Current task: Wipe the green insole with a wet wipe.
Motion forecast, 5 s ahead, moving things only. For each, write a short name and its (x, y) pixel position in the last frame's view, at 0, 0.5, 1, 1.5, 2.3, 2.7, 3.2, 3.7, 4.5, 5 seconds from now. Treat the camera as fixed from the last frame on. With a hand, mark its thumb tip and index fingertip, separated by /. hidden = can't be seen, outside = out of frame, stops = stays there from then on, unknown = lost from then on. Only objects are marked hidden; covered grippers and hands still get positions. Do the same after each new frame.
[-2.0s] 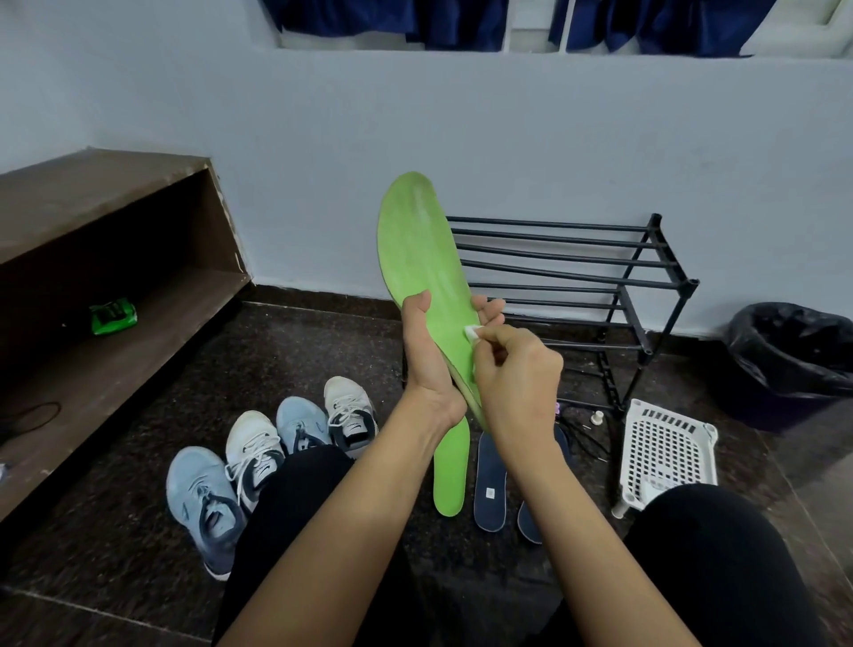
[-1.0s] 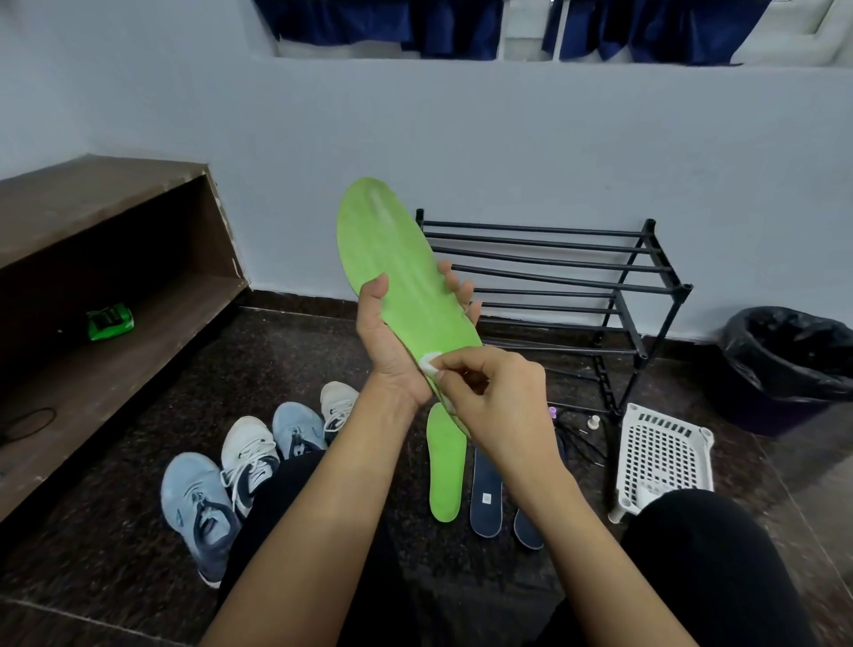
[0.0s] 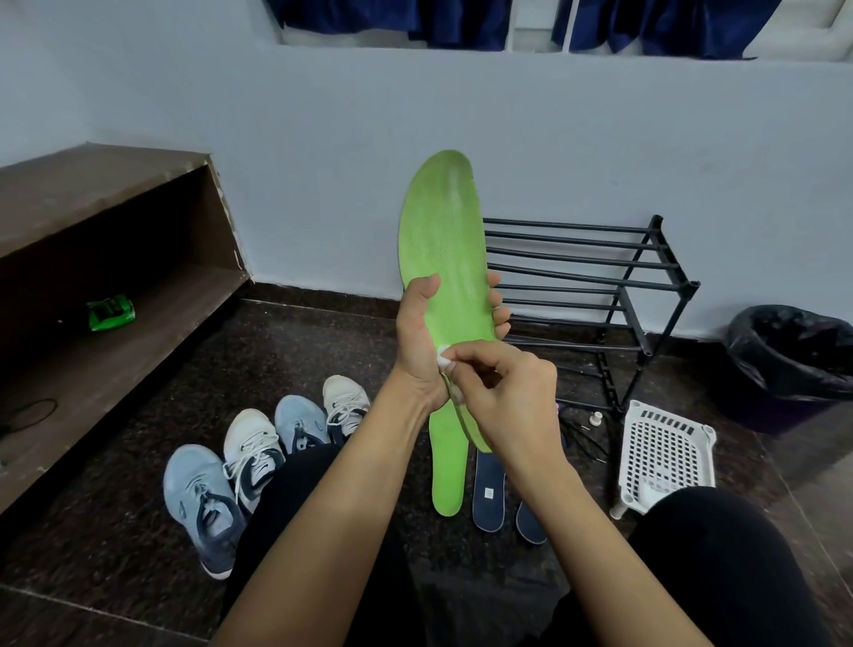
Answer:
green insole: (460, 304) (446, 313) (454, 309) (450, 321) (455, 324) (461, 320) (449, 325) (447, 326) (446, 340) (444, 335)
small white wet wipe: (444, 359) (430, 349) (434, 335) (432, 352) (436, 350) (443, 341) (432, 356) (453, 331) (461, 338) (462, 337)
left hand: (463, 274)/(508, 282) (445, 274)/(491, 286) (450, 285)/(497, 296) (421, 266)/(490, 273) (435, 263)/(495, 280) (458, 274)/(509, 290) (427, 262)/(489, 279) (454, 276)/(499, 289) (445, 279)/(487, 297) (432, 283)/(486, 297)
right hand: (449, 362)/(440, 356) (441, 361)/(432, 347) (448, 346)/(437, 331) (439, 360)/(432, 351) (443, 361)/(438, 350) (455, 349)/(445, 336) (440, 366)/(433, 354) (462, 339)/(456, 327) (468, 348)/(462, 336) (470, 342)/(463, 332)

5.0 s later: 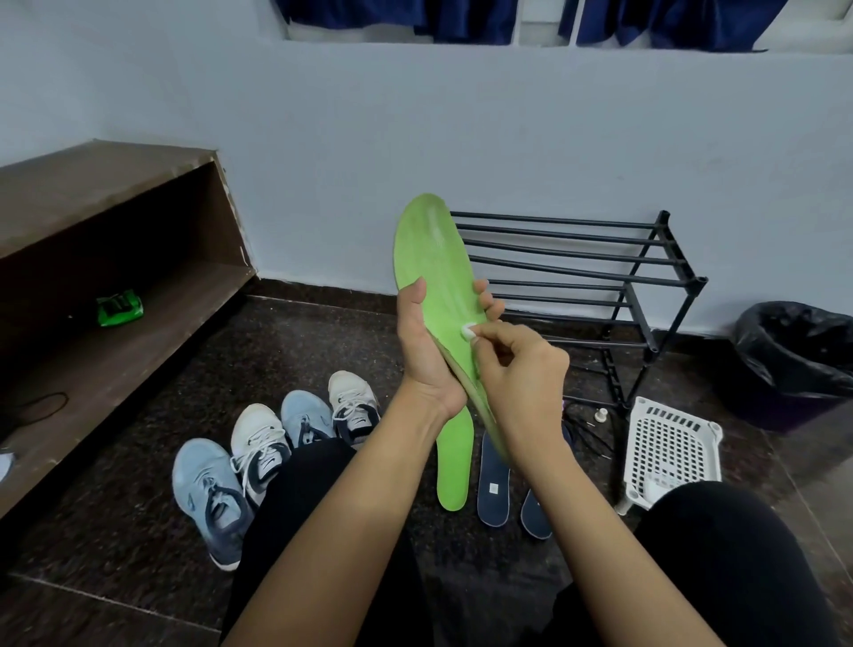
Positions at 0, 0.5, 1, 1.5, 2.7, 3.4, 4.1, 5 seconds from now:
green insole: (452, 330) (448, 329) (470, 337) (460, 328) (468, 355) (470, 364) (472, 371) (466, 374)
small white wet wipe: (469, 331) (449, 354) (483, 321) (458, 348) (479, 322) (478, 321) (470, 339) (461, 344)
left hand: (439, 277)/(493, 291) (422, 270)/(478, 278) (465, 294)/(509, 300) (452, 275)/(498, 278) (472, 295)/(506, 276) (484, 305)/(513, 286) (490, 301)/(522, 282) (481, 298)/(517, 281)
right hand: (477, 336)/(470, 327) (458, 364)/(449, 355) (490, 326)/(481, 317) (469, 353)/(459, 343) (491, 328)/(482, 316) (489, 324)/(479, 316) (480, 340)/(471, 332) (471, 347)/(464, 339)

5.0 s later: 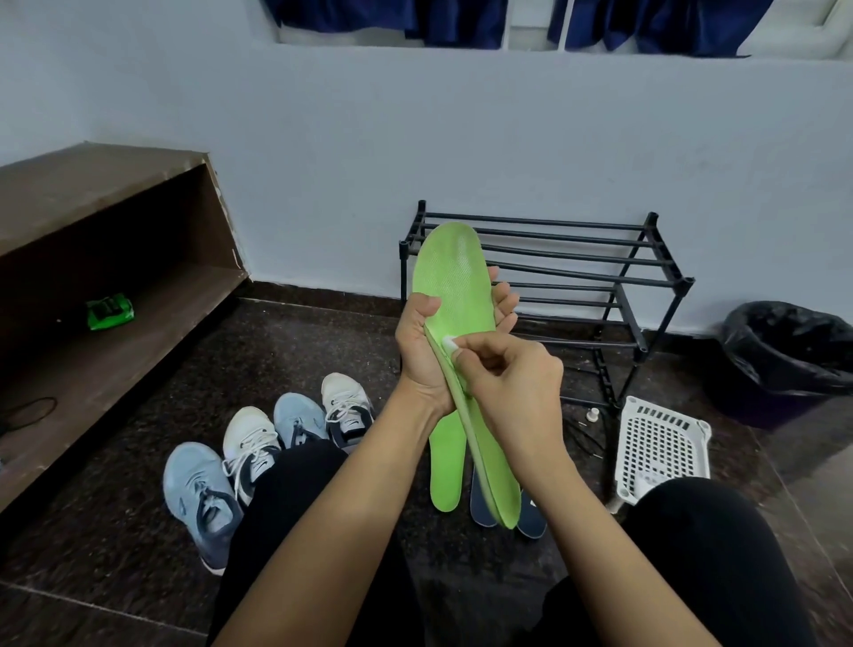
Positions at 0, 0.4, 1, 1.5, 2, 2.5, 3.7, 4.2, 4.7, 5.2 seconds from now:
green insole: (454, 374) (456, 367) (446, 379) (473, 377) (452, 372) (453, 368) (456, 336) (450, 373) (459, 389) (447, 384)
small white wet wipe: (449, 344) (455, 327) (441, 348) (473, 316) (448, 348) (450, 338) (425, 358) (432, 320) (438, 332) (428, 349)
left hand: (467, 298)/(505, 282) (473, 305)/(499, 284) (458, 295)/(502, 277) (484, 321)/(514, 297) (467, 287)/(502, 273) (462, 288)/(494, 272) (444, 264)/(495, 272) (463, 277)/(507, 285) (462, 283)/(510, 300) (436, 272)/(483, 279)
right hand: (459, 347)/(452, 340) (467, 332)/(457, 323) (445, 352)/(442, 349) (484, 320)/(472, 309) (454, 353)/(448, 349) (460, 343)/(450, 332) (426, 359)/(424, 359) (442, 326)/(433, 318) (443, 334)/(437, 327) (435, 356)/(426, 347)

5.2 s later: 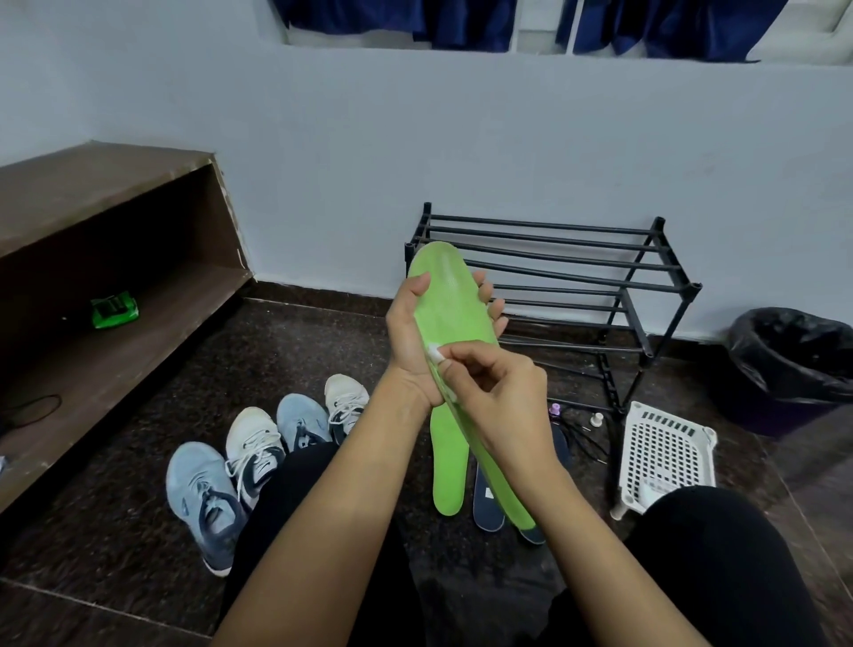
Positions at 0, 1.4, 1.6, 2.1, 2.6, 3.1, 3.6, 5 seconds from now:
green insole: (454, 390) (471, 421) (451, 415) (467, 413) (447, 408) (480, 437) (462, 421) (479, 428)
left hand: (445, 276)/(492, 284) (462, 292)/(496, 303) (440, 278)/(478, 286) (463, 290)/(497, 300) (430, 271)/(467, 271) (463, 295)/(503, 302) (458, 276)/(496, 282) (458, 289)/(494, 288)
right hand: (443, 361)/(434, 352) (453, 352)/(444, 345) (437, 375)/(430, 370) (449, 345)/(444, 338) (426, 361)/(422, 358) (449, 348)/(444, 340) (441, 359)/(436, 357) (452, 356)/(444, 350)

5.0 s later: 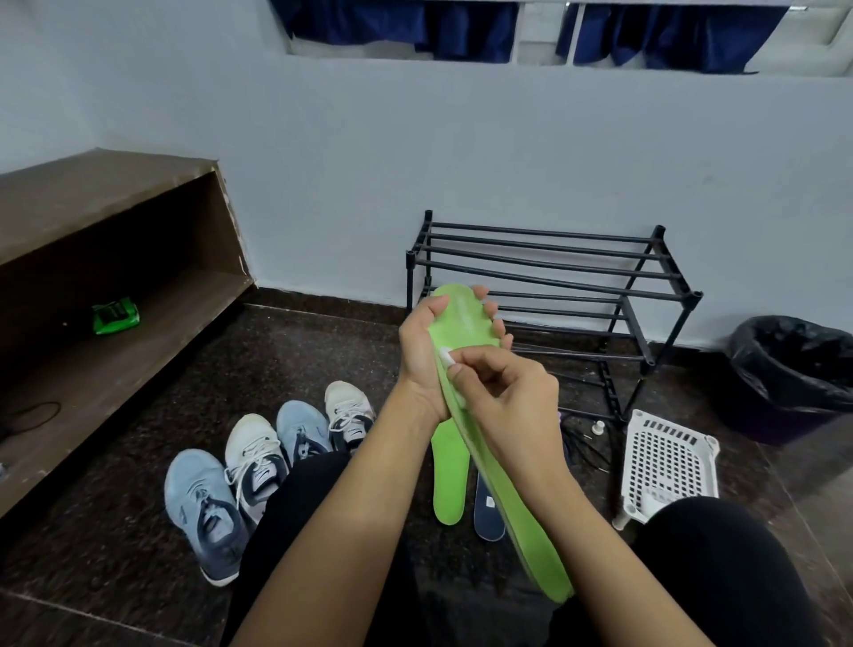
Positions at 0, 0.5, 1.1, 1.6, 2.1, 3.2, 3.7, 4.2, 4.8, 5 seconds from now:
green insole: (481, 438) (479, 429) (458, 425) (478, 438) (466, 423) (490, 439) (473, 430) (484, 442) (491, 444) (478, 434)
small white wet wipe: (446, 358) (454, 354) (434, 368) (452, 357) (446, 369) (465, 350) (448, 362) (450, 366) (459, 356) (448, 368)
left hand: (460, 298)/(495, 297) (466, 295)/(500, 292) (439, 281)/(470, 274) (460, 297)/(489, 293) (449, 288)/(480, 280) (477, 312)/(498, 299) (456, 298)/(469, 280) (458, 302)/(473, 288) (467, 307)/(478, 297) (452, 295)/(459, 282)
right hand: (454, 365)/(446, 359) (459, 359)/(453, 351) (442, 371)/(433, 366) (460, 365)/(451, 358) (451, 369)/(444, 368) (475, 355)/(467, 349) (453, 362)/(448, 363) (455, 370)/(452, 368) (465, 361)/(461, 358) (449, 372)/(447, 373)

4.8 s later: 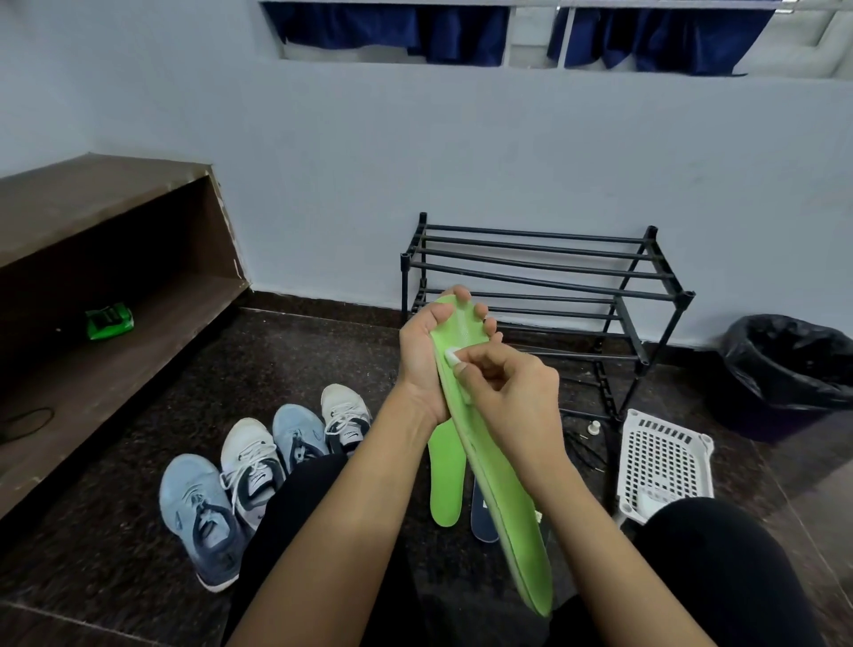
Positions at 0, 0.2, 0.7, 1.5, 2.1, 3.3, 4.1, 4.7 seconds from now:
green insole: (484, 446) (471, 436) (486, 452) (479, 448) (482, 455) (500, 468) (498, 478) (495, 480)
small white wet wipe: (452, 358) (440, 370) (457, 347) (461, 342) (450, 356) (456, 350) (465, 340) (457, 343)
left hand: (459, 309)/(470, 299) (444, 297)/(451, 285) (465, 323)/(464, 313) (467, 316)/(466, 307) (457, 315)/(457, 312) (462, 322)/(465, 322) (464, 312)/(484, 329) (439, 308)/(481, 323)
right hand: (458, 363)/(453, 360) (442, 374)/(440, 375) (468, 354)/(457, 347) (473, 347)/(465, 335) (461, 358)/(451, 353) (469, 358)/(460, 349) (479, 342)/(468, 331) (471, 345)/(461, 337)

